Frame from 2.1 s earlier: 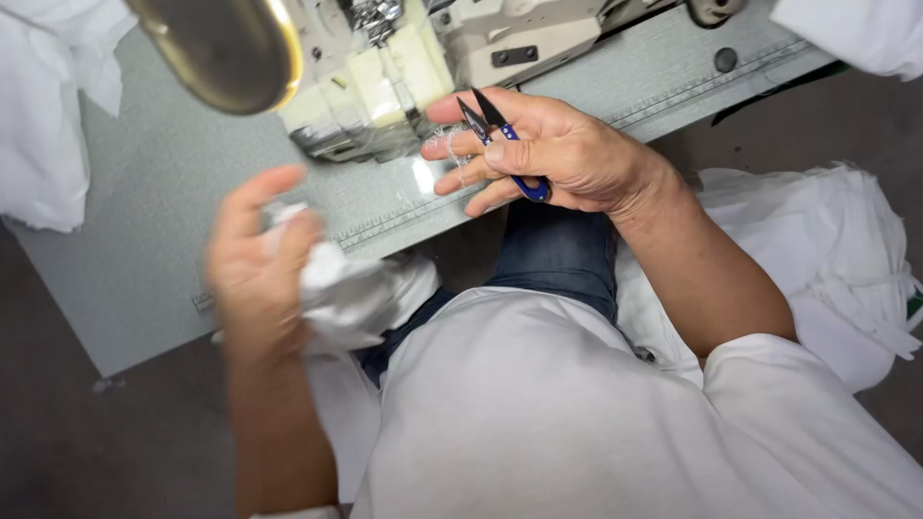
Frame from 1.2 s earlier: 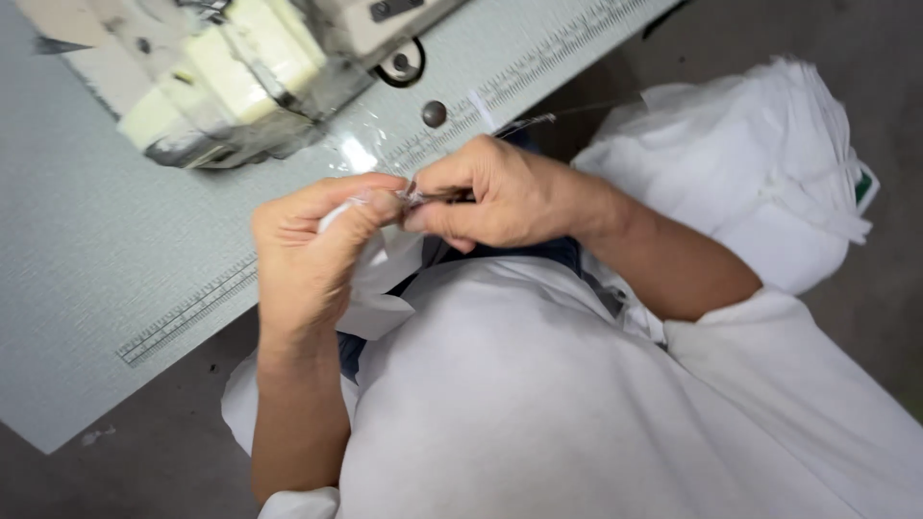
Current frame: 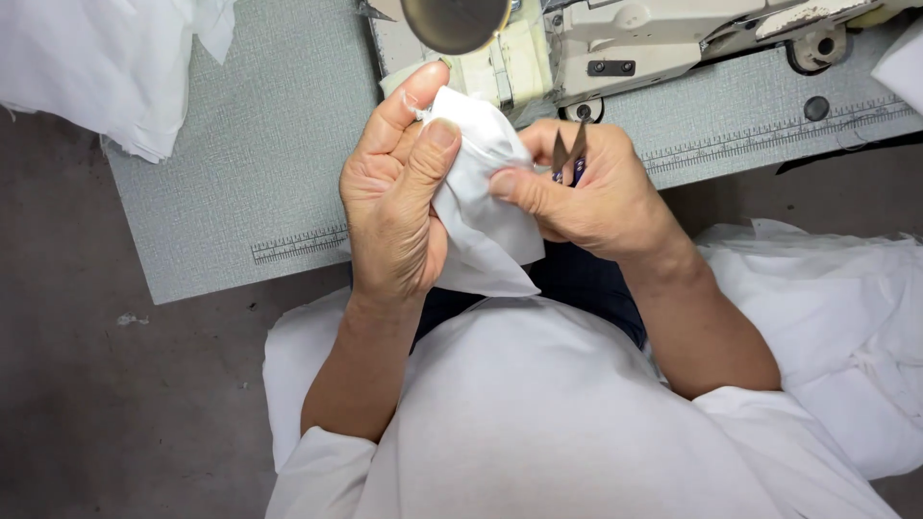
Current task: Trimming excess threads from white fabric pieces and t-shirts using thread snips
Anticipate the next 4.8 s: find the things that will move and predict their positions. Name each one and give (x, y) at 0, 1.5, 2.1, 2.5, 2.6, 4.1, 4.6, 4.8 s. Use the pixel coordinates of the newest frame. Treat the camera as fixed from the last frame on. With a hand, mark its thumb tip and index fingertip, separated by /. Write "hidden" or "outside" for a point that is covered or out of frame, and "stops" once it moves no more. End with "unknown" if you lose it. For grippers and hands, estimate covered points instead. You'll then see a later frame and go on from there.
blue-handled thread snips: (568, 159) (538, 179) (541, 179) (547, 178) (548, 178) (571, 195) (595, 170) (608, 133)
small white fabric piece: (480, 187) (465, 173) (473, 172) (478, 173) (479, 173) (486, 178) (501, 208) (505, 207)
left hand: (449, 129)/(436, 73) (464, 165)/(481, 174) (468, 166)/(484, 163) (473, 170)/(490, 161) (474, 170)/(492, 159) (478, 176)/(489, 178) (495, 186)/(457, 240) (491, 185)/(482, 215)
right hand: (495, 182)/(507, 176) (518, 189)/(511, 159) (515, 188)/(514, 162) (519, 183)/(516, 167) (520, 183)/(517, 166) (522, 186)/(542, 170) (541, 186)/(536, 185) (539, 165)/(543, 173)

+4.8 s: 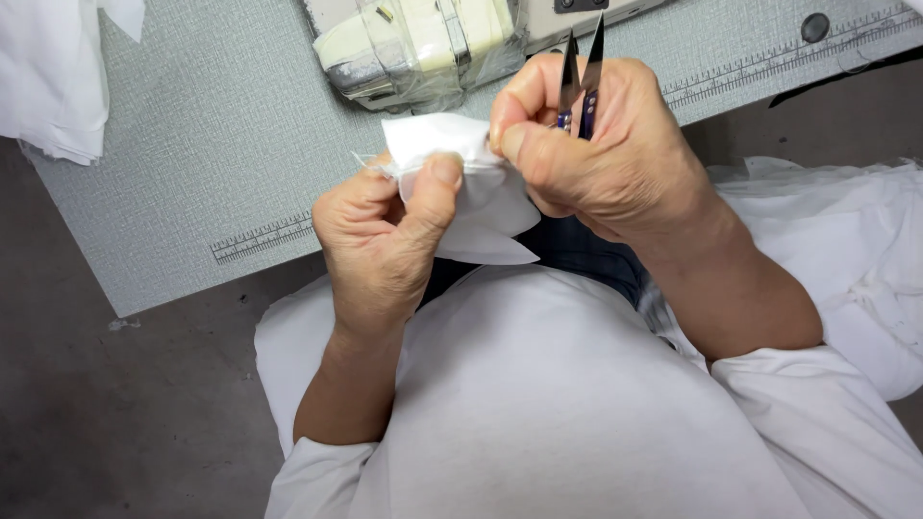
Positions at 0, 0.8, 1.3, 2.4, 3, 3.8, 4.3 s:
blue-handled thread snips: (578, 89) (517, 174) (524, 177) (539, 176) (541, 176) (537, 180) (558, 163)
small white fabric piece: (469, 187) (451, 177) (457, 179) (466, 182) (469, 184) (469, 185) (476, 180)
left hand: (451, 163)/(445, 198) (440, 153)/(454, 154) (448, 163)/(461, 150) (457, 160)/(465, 176) (464, 164)/(472, 175) (463, 162)/(469, 182) (465, 167)/(479, 165)
right hand: (502, 135)/(508, 144) (480, 186)/(484, 174) (490, 189)/(498, 194) (506, 188)/(510, 165) (508, 185)/(511, 174) (506, 188)/(512, 180) (522, 162)/(530, 171)

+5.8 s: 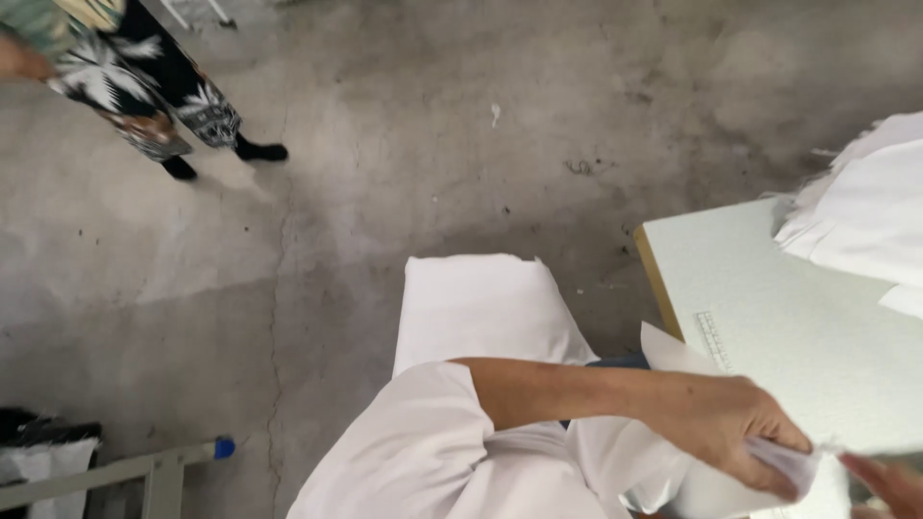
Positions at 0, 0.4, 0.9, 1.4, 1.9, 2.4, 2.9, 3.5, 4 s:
blue-handled thread snips: hidden hidden (820, 516) (834, 510) (815, 506) (807, 500) (789, 494) stops
small white fabric piece: (736, 469) (731, 465) (737, 481) (734, 464) (723, 450) (722, 448) (711, 444) stops
left hand: (791, 502)/(762, 486) (799, 506)/(769, 481) (780, 499)/(764, 476) (784, 466)/(790, 457) (813, 459)/(823, 456) (793, 454)/(801, 449) stops
right hand: (842, 502)/(839, 441) (810, 517)/(812, 455) (749, 495)/(779, 469) (774, 466)/(793, 479) (780, 461)/(785, 465) (779, 460)/(784, 481) (762, 463)/(774, 471) stops

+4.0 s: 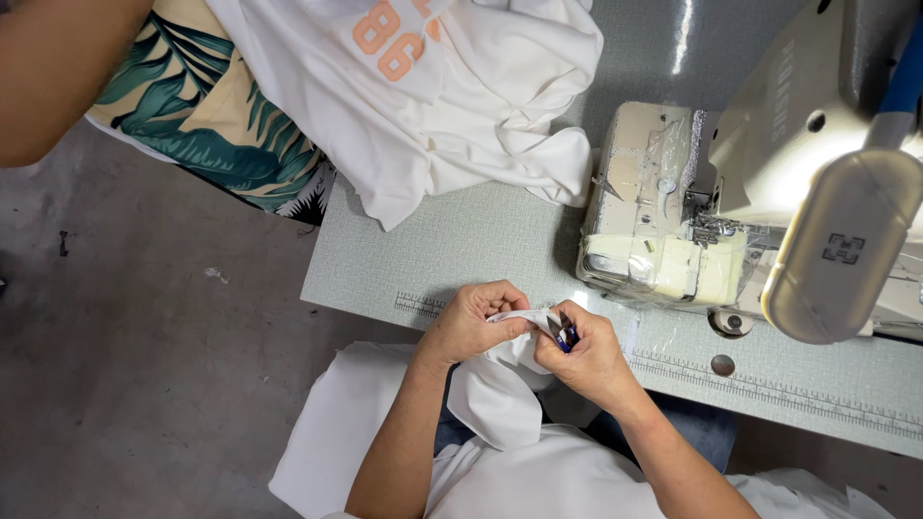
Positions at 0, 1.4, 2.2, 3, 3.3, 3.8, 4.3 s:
blue-handled thread snips: (562, 333) (577, 334) (585, 335) (530, 319) (588, 326) (702, 340) (696, 342)
small white fabric piece: (500, 378) (510, 372) (504, 385) (492, 400) (542, 403) (568, 414) (574, 410)
white t-shirt with orange print: (433, 94) (427, 181) (406, 217) (412, 228) (423, 236) (437, 253) (435, 258)
left hand: (530, 325)/(529, 311) (362, 290)/(374, 282) (529, 278)/(545, 264) (341, 207)/(336, 220) (279, 217)/(284, 195) (239, 217)/(231, 209) (224, 219)/(209, 196)
right hand: (539, 336)/(547, 334) (548, 334)/(560, 332) (552, 332)/(560, 327) (504, 328)/(506, 316) (634, 339)/(664, 341) (652, 329)/(673, 333) (649, 333)/(669, 338)

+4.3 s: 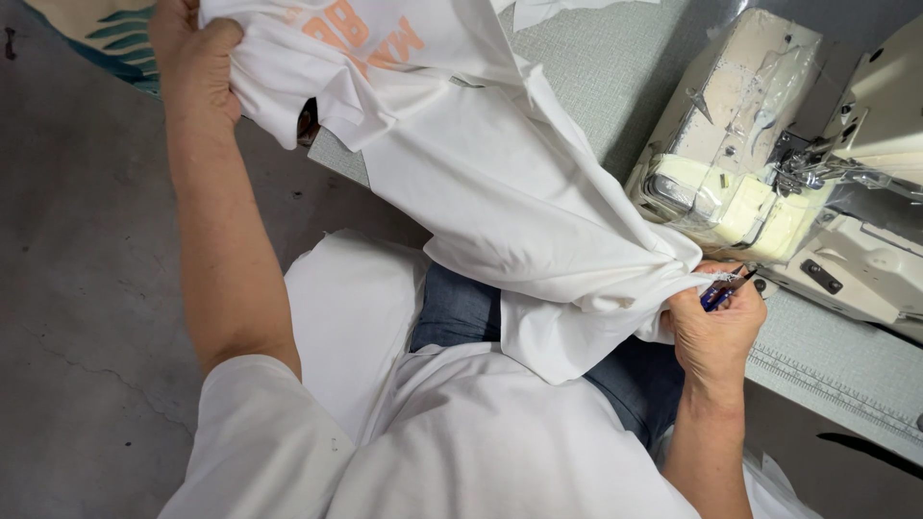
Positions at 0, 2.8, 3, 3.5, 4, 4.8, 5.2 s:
blue-handled thread snips: (725, 290) hidden hidden (691, 297) (685, 301) (642, 310) (560, 314)
small white fabric piece: (577, 332) hidden hidden (555, 329) (562, 324) (555, 324) (452, 344)
white t-shirt with orange print: (469, 144) (446, 153) (444, 152) (485, 150) (395, 67) stops
left hand: (233, 28)/outside (398, 94)/(395, 91) (391, 96)/(390, 94) (383, 103)/(383, 100) (389, 153)/(382, 132) (541, 299)/(574, 281) (445, 313)/(491, 298)

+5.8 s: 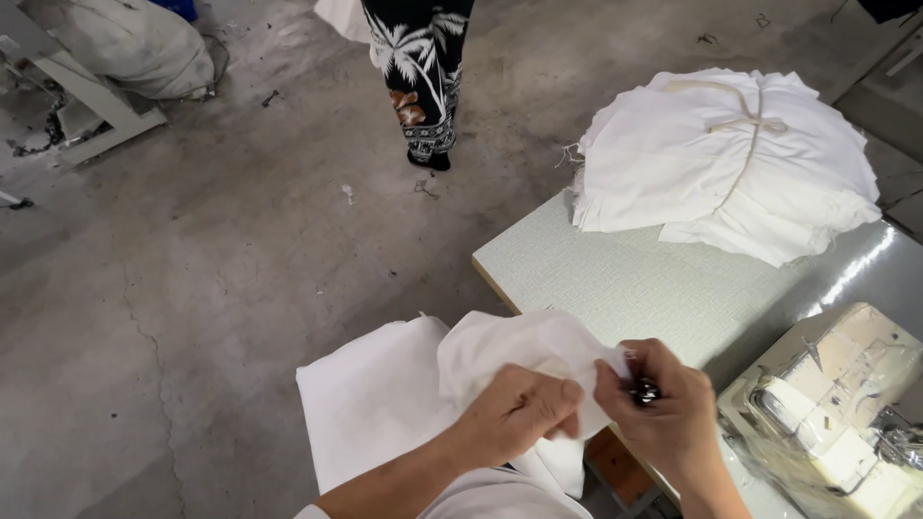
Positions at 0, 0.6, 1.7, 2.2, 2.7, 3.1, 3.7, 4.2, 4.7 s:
blue-handled thread snips: (642, 389) (559, 402) (550, 414) (529, 397) (540, 397) (539, 413) (542, 410) (628, 413) (776, 517)
small white fabric piece: (526, 360) (519, 370) (517, 377) (511, 357) (499, 349) (496, 343) (501, 372) (544, 362) (741, 407)
left hand: (569, 380)/(572, 429) (546, 349)/(541, 378) (527, 377)/(501, 392) (492, 356)/(484, 356) (500, 364)/(499, 376) (502, 355)/(512, 348) (497, 342)/(505, 348) (558, 302)/(572, 298) (793, 376)/(796, 392)
right hand: (599, 371)/(611, 369) (558, 396)/(551, 381) (545, 419)/(537, 405) (536, 405)/(533, 381) (528, 402)/(531, 389) (513, 410)/(530, 388) (518, 407)/(520, 400) (606, 385)/(614, 378) (760, 472)/(787, 455)

